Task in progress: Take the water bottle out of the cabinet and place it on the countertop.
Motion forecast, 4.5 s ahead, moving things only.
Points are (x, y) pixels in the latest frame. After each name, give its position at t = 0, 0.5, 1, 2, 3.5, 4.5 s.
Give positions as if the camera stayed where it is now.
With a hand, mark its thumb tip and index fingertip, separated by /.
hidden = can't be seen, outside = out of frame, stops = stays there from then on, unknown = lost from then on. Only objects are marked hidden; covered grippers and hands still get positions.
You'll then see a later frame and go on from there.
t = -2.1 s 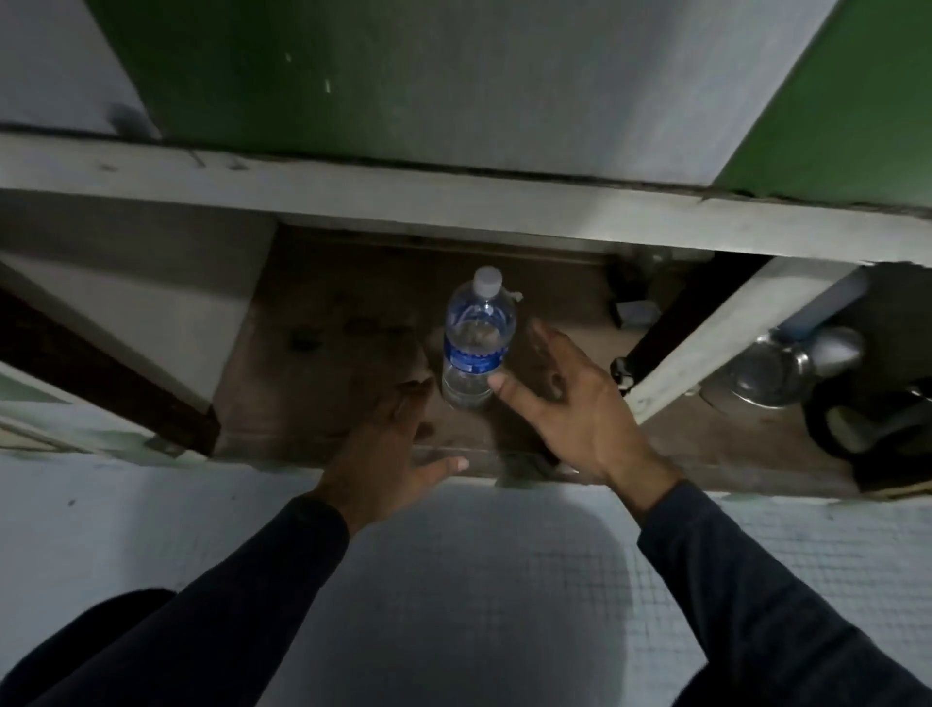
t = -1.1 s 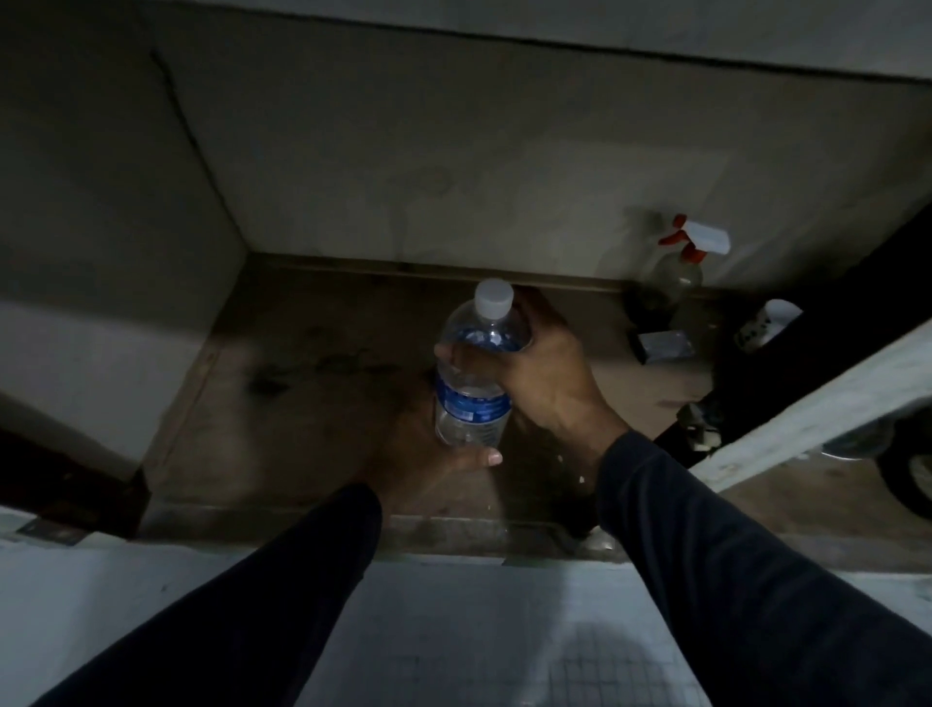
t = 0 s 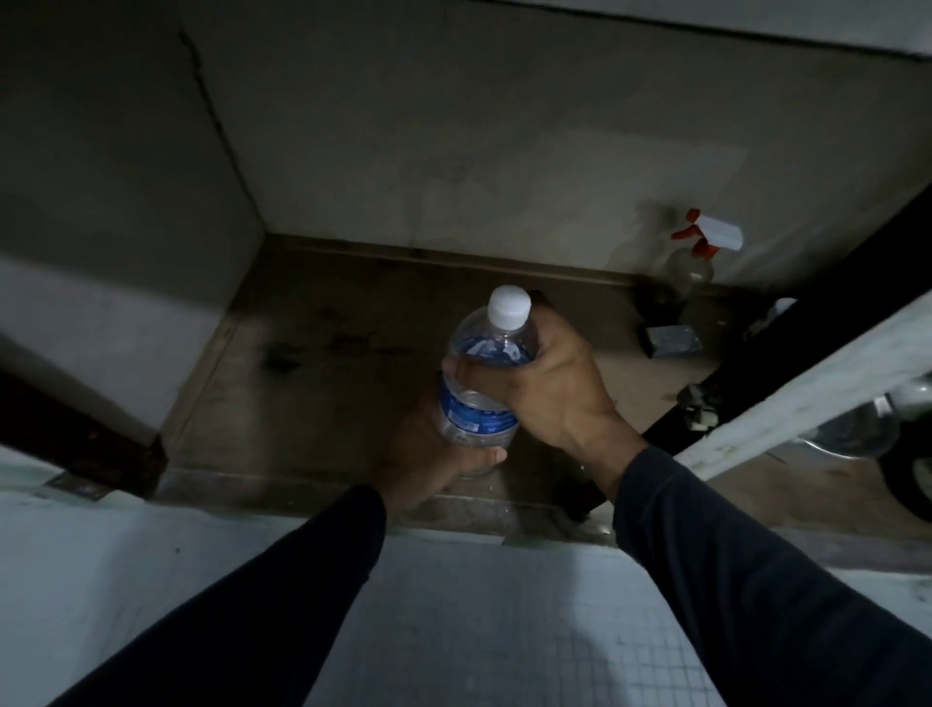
clear water bottle with blue label: (485, 385) (493, 502) hidden hidden hidden hidden
left hand: (504, 455)/(486, 384) (510, 602)/(479, 487) outside/(521, 698) unknown
right hand: (450, 369)/(482, 327) (444, 499)/(500, 422) unknown

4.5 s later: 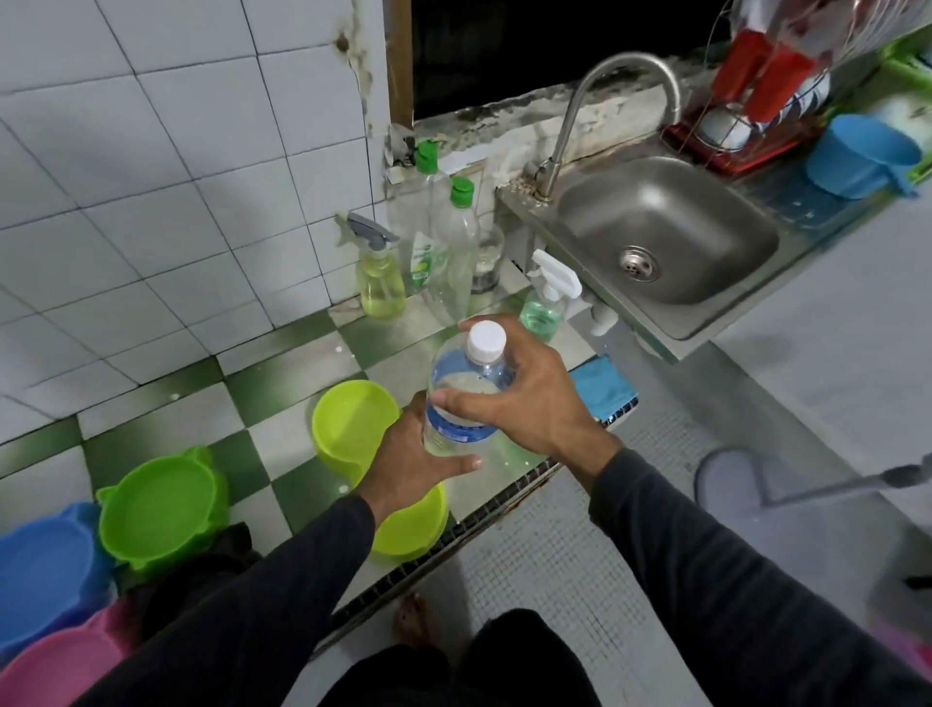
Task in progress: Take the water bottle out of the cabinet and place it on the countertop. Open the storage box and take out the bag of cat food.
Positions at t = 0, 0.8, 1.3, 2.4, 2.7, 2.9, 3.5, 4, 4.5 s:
left hand: (484, 459)/(453, 397) (472, 430)/(444, 376) (461, 443)/(442, 400) (452, 439)/(433, 393) (447, 440)/(416, 389) (447, 451)/(414, 394) (461, 585)/(404, 520) outside/(196, 687) outside
right hand: (438, 391)/(467, 338) (435, 368)/(450, 319) (435, 387)/(450, 326) (447, 389)/(469, 326) (476, 405)/(508, 352) (492, 448)/(521, 389) (538, 562)/(541, 477) (385, 689)/(375, 577) outside

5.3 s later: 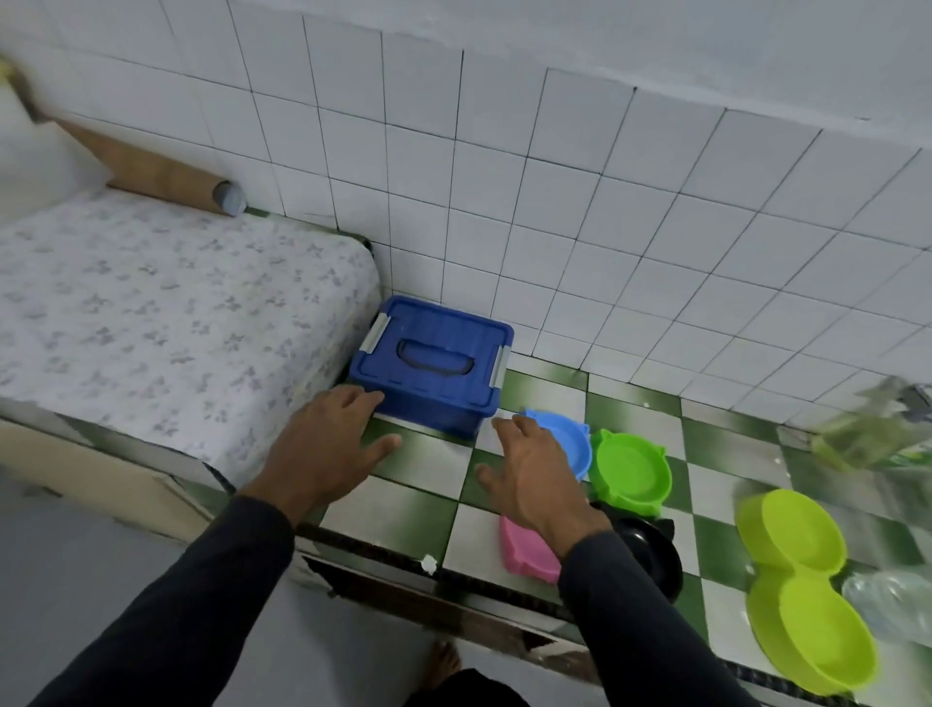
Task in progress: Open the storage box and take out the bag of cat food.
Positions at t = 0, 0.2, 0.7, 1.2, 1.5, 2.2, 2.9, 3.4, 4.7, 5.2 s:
blue storage box lid with handle: (434, 353) (434, 353) (434, 353) (435, 354) (437, 357) (437, 360) (439, 368) (439, 367) (284, 303) (261, 307)
left hand: (399, 430)/(376, 386) (395, 393)/(375, 351) (376, 357)/(364, 336) (371, 340)/(372, 325) (376, 333)/(377, 330) (375, 326)/(378, 321) (372, 319)/(373, 311) (377, 328)/(379, 315) (177, 256)/(192, 256) (147, 273)/(171, 259)
right hand: (482, 464)/(499, 424) (472, 424)/(489, 388) (462, 382)/(482, 351) (478, 364)/(494, 345) (488, 370)/(498, 347) (487, 363)/(499, 348) (515, 360)/(515, 357) (497, 358)/(503, 347) (322, 287)/(331, 273) (285, 289)/(290, 284)

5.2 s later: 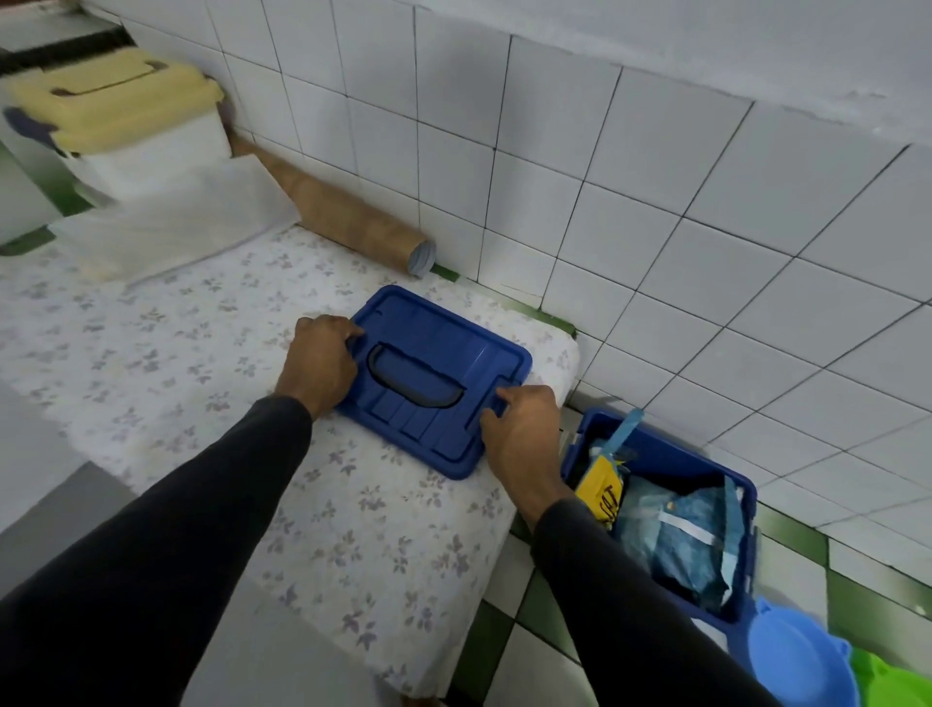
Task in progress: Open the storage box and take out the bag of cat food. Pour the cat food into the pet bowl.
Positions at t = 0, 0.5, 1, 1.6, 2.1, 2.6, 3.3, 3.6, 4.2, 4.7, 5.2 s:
light blue foil cat food bag: (679, 534) (679, 534) (679, 534) (701, 546) (695, 544) (702, 542) (684, 523) (693, 519) (685, 515) (713, 509) (730, 519)
left hand: (330, 356)/(353, 336) (425, 368)/(430, 342) (636, 468)/(648, 448) (737, 502)/(718, 506) (708, 491)/(711, 499) (722, 480)/(739, 460) (701, 468)/(696, 469) (682, 450)/(687, 455) (679, 448)/(670, 454) (647, 463)/(690, 461) (665, 486)/(694, 468)
right hand: (488, 408)/(490, 397) (531, 416)/(545, 395) (705, 535)/(714, 519) (721, 567)/(735, 563) (711, 570)/(717, 571) (696, 571)/(704, 557) (678, 554)/(687, 559) (677, 542)/(727, 536) (679, 550)/(703, 531) (776, 561)/(775, 548) (823, 572)/(816, 554)

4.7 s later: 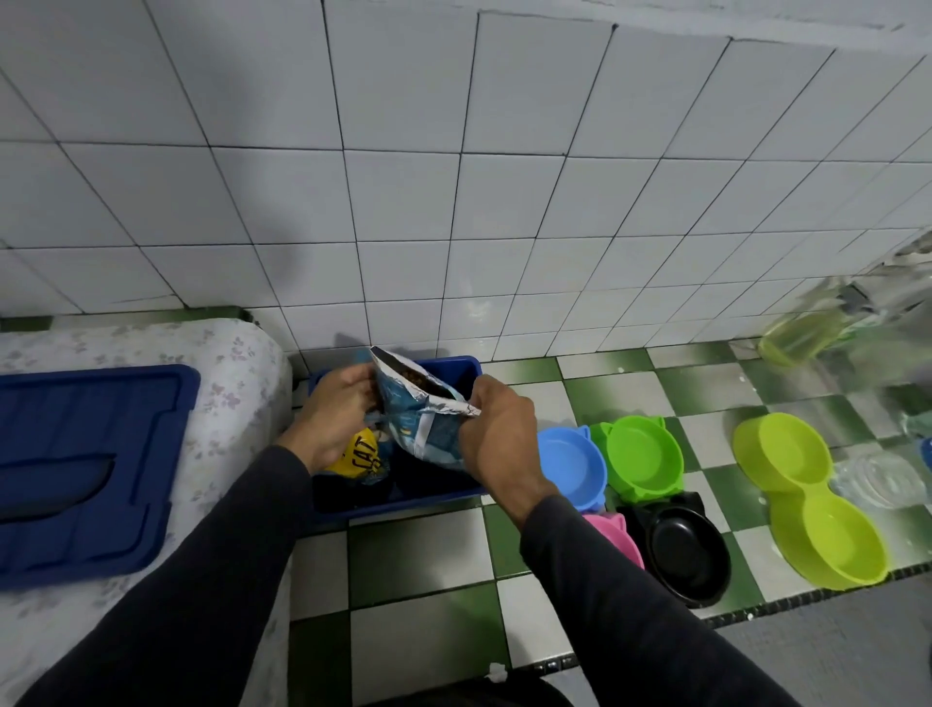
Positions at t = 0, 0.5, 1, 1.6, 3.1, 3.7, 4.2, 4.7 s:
light blue foil cat food bag: (422, 413) (418, 419) (496, 445) (661, 453) (669, 443) (661, 448) (663, 455) (662, 458)
left hand: (372, 400)/(401, 377) (380, 418)/(389, 388) (451, 441)/(461, 418) (606, 454)/(617, 442) (647, 455)/(641, 444) (648, 470)/(644, 449) stops
right hand: (484, 421)/(474, 415) (497, 418)/(481, 409) (586, 437)/(568, 423) (737, 432)/(730, 423) (701, 411)/(696, 397) (667, 411)/(667, 397) (652, 416)/(651, 399) (642, 420)/(641, 403)

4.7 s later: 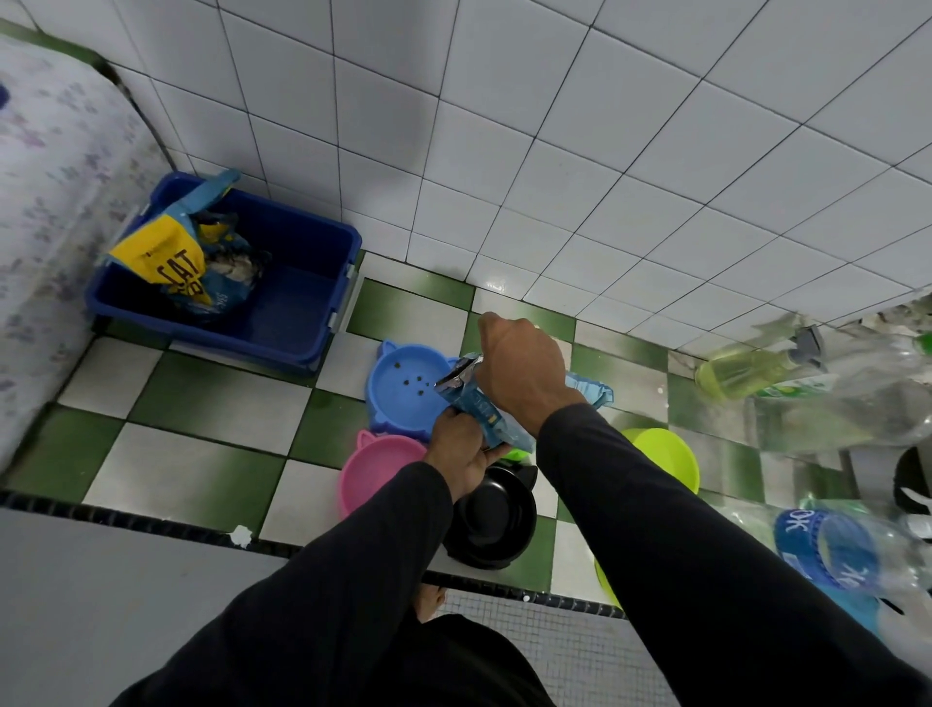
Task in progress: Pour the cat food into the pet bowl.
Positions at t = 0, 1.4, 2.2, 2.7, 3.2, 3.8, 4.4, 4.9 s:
light blue foil cat food bag: (495, 407) (489, 411) (488, 411) (489, 412) (502, 411) (555, 408) (609, 429) (601, 448)
left hand: (489, 413)/(490, 397) (482, 418)/(490, 404) (482, 413)/(490, 403) (482, 412)/(489, 399) (487, 424)/(489, 397) (531, 426)/(523, 383) (579, 449)/(574, 399) (581, 454)/(572, 420)
right hand: (482, 354)/(489, 337) (467, 359)/(474, 340) (463, 359)/(471, 340) (468, 361)/(477, 348) (505, 364)/(515, 353) (605, 384)/(598, 378) (656, 405)/(653, 400) (638, 419)/(637, 412)

